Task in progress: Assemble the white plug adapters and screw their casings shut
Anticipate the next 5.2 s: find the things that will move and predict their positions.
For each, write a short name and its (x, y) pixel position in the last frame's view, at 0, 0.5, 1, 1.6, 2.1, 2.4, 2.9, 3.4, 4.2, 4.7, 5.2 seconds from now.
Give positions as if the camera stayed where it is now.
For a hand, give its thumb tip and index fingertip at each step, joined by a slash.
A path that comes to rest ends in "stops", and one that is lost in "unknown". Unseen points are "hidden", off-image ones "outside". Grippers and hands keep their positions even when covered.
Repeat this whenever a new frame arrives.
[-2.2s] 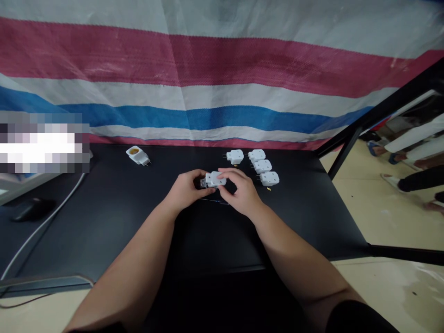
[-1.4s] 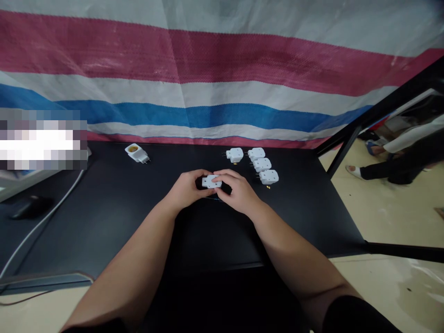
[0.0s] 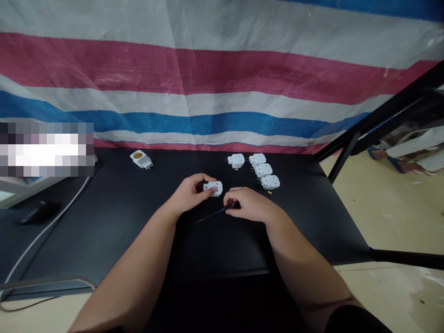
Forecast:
small screwdriver: (221, 211) (224, 179) (222, 176) (222, 179) stops
left hand: (216, 190)/(216, 182) (216, 197)/(224, 190) (222, 202)/(224, 192) (222, 205)/(224, 191) stops
right hand: (228, 211)/(227, 210) (226, 172)/(222, 158) (223, 173)/(218, 162) (224, 174)/(221, 164) (223, 174)/(219, 173) (220, 174)/(220, 172) (225, 175)/(225, 178) (225, 178)/(222, 179) (222, 178)/(228, 179) (222, 177)/(224, 179) (222, 175)/(224, 177)

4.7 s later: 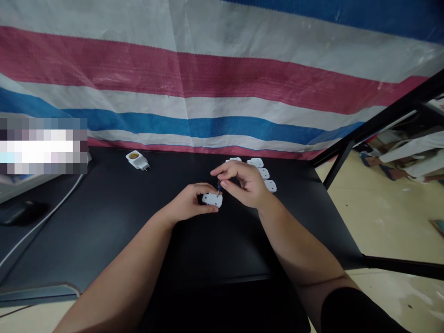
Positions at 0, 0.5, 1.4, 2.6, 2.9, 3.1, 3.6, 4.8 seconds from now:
white plug adapter: (213, 200) (213, 200) (212, 199) (186, 183) (188, 185) (189, 184) (192, 188) (187, 190)
left hand: (219, 211)/(221, 198) (219, 211)/(221, 197) (217, 211)/(219, 194) (185, 171)/(192, 170) (189, 173)/(195, 170) (190, 172)/(195, 169) (193, 174)/(195, 172) (190, 173)/(192, 174)
right hand: (219, 182)/(222, 184) (219, 179)/(222, 182) (219, 171)/(219, 173) (219, 182)/(218, 179) (218, 183)/(216, 180) (219, 183)/(217, 180) (224, 181)/(223, 178) (223, 184)/(222, 180)

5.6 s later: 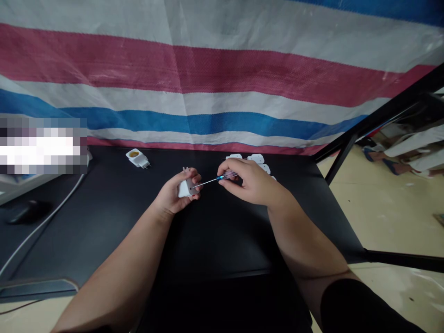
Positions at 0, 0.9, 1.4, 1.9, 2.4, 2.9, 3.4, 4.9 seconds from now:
right hand: (222, 181)/(220, 179) (220, 184)/(219, 181) (218, 184)/(218, 182) (219, 181)/(224, 183) (218, 179)/(226, 185) (218, 178)/(229, 187) (217, 181)/(227, 184) (217, 180)/(229, 188)

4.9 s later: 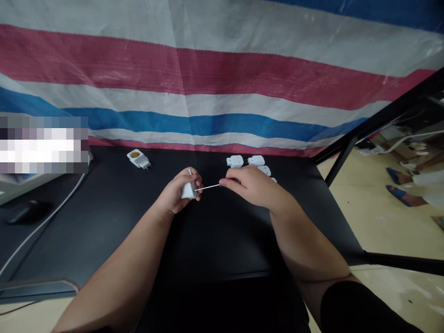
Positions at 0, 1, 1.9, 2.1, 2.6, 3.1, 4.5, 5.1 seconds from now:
white plug adapter: (188, 191) (190, 191) (192, 196) (192, 197) (193, 200) (192, 199) (189, 200) (190, 187)
small screwdriver: (218, 185) (219, 174) (220, 179) (221, 179) (222, 180) (224, 180) (221, 184) (223, 179)
left hand: (199, 176)/(195, 177) (194, 174)/(198, 178) (205, 184)/(202, 184) (206, 183)/(202, 185) (208, 184)/(204, 188) (208, 185)/(203, 188) (205, 184)/(201, 190) (188, 174)/(192, 170)
right hand: (218, 181)/(230, 189) (221, 174)/(226, 176) (223, 173)/(230, 179) (223, 177)/(230, 180) (224, 173)/(233, 180) (222, 181)/(226, 178) (221, 186)/(227, 184) (224, 177)/(234, 181)

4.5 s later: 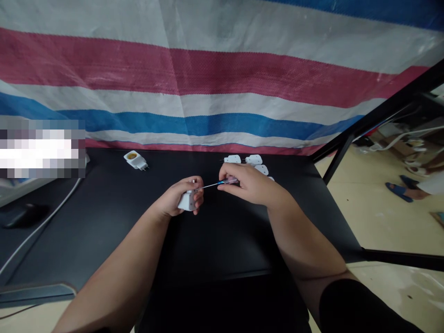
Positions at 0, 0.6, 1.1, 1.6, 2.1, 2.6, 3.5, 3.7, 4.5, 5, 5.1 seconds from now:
white plug adapter: (186, 201) (187, 188) (188, 177) (133, 183) hidden hidden (142, 169) stops
small screwdriver: (217, 184) (219, 179) (212, 200) (210, 205) stops
white plug adapter with brass socket: (135, 160) (135, 160) (135, 160) (135, 160) (142, 161) (146, 161) (154, 161) stops
white plug adapter body: (233, 159) (233, 159) (233, 159) (233, 159) (233, 159) (233, 162) (212, 185) (213, 188) (210, 184) (204, 176) (206, 176)
white adapter cover: hidden hidden hidden hidden hidden hidden hidden hidden (223, 177) (214, 192) (215, 194)
left hand: (202, 184)/(198, 190) (184, 175)/(189, 170) (195, 179)/(179, 162) (141, 185)/(127, 159) (145, 165)/(145, 153) unknown
right hand: (218, 186)/(223, 184) (221, 177)/(230, 181) (215, 202)/(218, 200) (213, 208)/(214, 203) (214, 207)/(214, 203) (235, 164)/(227, 154) (216, 194)/(215, 179) (218, 197)/(216, 182) (221, 186)/(223, 176) (215, 192)/(216, 183) (218, 186)/(219, 174)

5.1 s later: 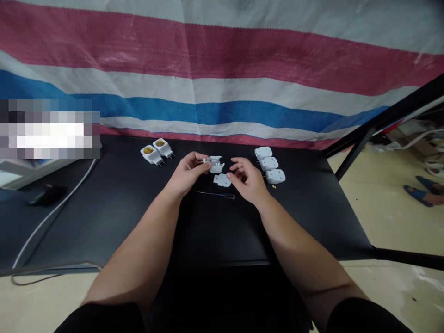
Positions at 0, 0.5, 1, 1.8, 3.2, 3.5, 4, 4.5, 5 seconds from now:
white plug adapter body: (215, 165) (223, 169) (221, 175) (220, 171) (213, 167) stops
small black plastic part: hidden (230, 167) hidden hidden (224, 171) stops
left hand: (214, 164)/(208, 160) (221, 175)/(212, 171) (221, 185)/(217, 173) (220, 183)/(222, 164) (219, 175)/(213, 161) (220, 176)/(213, 162) (221, 176)/(211, 162) (223, 178)/(217, 164) (223, 179)/(220, 165)
right hand: (226, 176)/(228, 164) (230, 172)/(228, 164) (227, 178)/(223, 172) (226, 177)/(227, 174) (225, 176)/(225, 169) (224, 177)/(223, 170) (225, 176)/(225, 171) stops

